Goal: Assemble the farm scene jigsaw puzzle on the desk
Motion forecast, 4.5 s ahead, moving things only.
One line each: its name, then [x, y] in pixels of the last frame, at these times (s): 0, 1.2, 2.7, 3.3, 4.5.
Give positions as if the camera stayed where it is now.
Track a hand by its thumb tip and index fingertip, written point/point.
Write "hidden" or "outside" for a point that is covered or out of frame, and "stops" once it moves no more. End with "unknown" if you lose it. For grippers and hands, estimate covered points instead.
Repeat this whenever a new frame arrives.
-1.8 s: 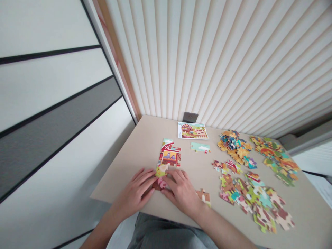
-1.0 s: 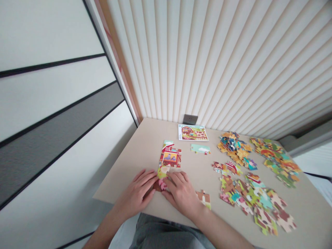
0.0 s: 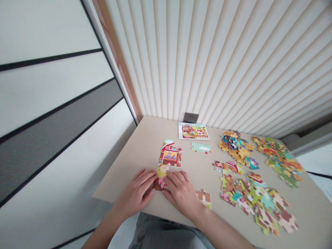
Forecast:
left hand: [152, 189]/[161, 176] [154, 172]/[164, 164] stops
right hand: [163, 191]/[163, 181] [162, 189]/[162, 175] [169, 189]/[164, 182] [208, 210]/[205, 196] [235, 189]/[230, 185]

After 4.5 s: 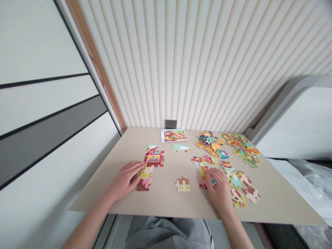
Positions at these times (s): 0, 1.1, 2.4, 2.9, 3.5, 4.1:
green, brown and pink puzzle piece: [204, 172] [204, 172] [204, 172] [203, 175] [202, 176] [207, 182]
right hand: [208, 174]/[205, 173] [210, 194]/[208, 184] [214, 185]/[212, 182] [205, 189]/[206, 183] [209, 192]/[204, 186] [212, 192]/[209, 187]

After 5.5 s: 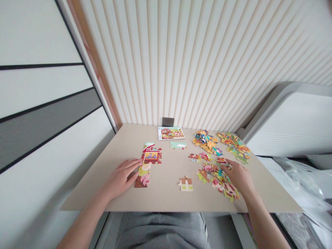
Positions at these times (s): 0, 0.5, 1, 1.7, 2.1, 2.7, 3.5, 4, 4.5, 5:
barn roof and sky puzzle piece: [222, 161] [215, 160] [206, 155] [177, 151] [179, 150] [179, 150] [180, 149] [180, 151] [179, 152] [203, 162]
right hand: [224, 166]/[226, 161] [213, 159]/[212, 156] [205, 161]/[206, 152] [178, 152]/[179, 149] [181, 152]/[185, 153] [181, 153]/[184, 154] [183, 151]/[185, 146] [182, 153]/[183, 147] [180, 156]/[181, 148] [206, 165]/[203, 156]

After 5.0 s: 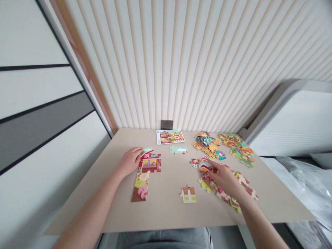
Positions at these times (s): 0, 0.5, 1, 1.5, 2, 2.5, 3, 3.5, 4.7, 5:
red barn window puzzle piece with green edge: [205, 160] [205, 160] [209, 161] [192, 161] [166, 162] [166, 163] [164, 157] stops
left hand: [141, 155]/[145, 151] [140, 155]/[145, 151] [141, 155]/[145, 151] [141, 155]/[146, 151] [141, 155]/[146, 151] [140, 155]/[146, 151] [141, 155]/[146, 151] [142, 154]/[148, 149] [152, 162]/[161, 160] [137, 153]/[143, 151]
right hand: [209, 171]/[206, 161] [209, 164]/[209, 159] [211, 164]/[211, 160] [195, 165]/[192, 156] [173, 170]/[171, 159] [175, 167]/[171, 160] [174, 160]/[170, 155] [172, 160]/[166, 159] [174, 164]/[168, 162] [187, 159]/[181, 156]

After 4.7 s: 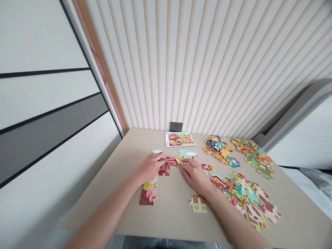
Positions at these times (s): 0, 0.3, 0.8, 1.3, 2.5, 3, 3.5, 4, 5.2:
barn roof and sky puzzle piece: [218, 182] [218, 182] [218, 182] [218, 182] [218, 182] [218, 182] [218, 182] [218, 182] [213, 175]
barn door puzzle piece: [208, 169] [208, 169] [208, 169] [207, 169] [173, 170] stops
left hand: [161, 164]/[170, 163] [146, 154]/[152, 152] [149, 157]/[153, 154] [148, 157]/[153, 154] [153, 158]/[159, 154] [163, 176]/[170, 177] [164, 175]/[171, 176] [159, 166]/[165, 164] [150, 159]/[155, 156]
right hand: [183, 169]/[177, 165] [198, 164]/[192, 161] [210, 166]/[210, 162] [209, 171]/[206, 165] [179, 167]/[175, 165] [180, 175]/[177, 169] [180, 177]/[177, 174] [187, 171]/[183, 171] [215, 181]/[211, 167]

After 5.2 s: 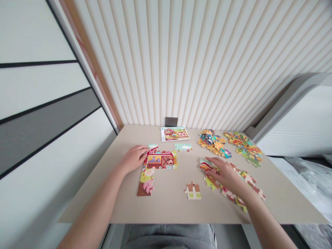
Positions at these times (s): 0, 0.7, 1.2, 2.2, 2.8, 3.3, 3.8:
barn roof and sky puzzle piece: [206, 165] [158, 148] stops
left hand: [147, 154]/[151, 151] [150, 152]/[154, 148] [151, 154]/[158, 150] [153, 153]/[158, 149] [153, 154]/[159, 149] [152, 157]/[155, 149] [150, 156]/[153, 149]
right hand: [208, 171]/[205, 159] [163, 150]/[160, 142] [163, 149]/[160, 145] [170, 156]/[166, 153] [189, 154]/[185, 150] [190, 156]/[185, 149] [193, 156]/[188, 150]

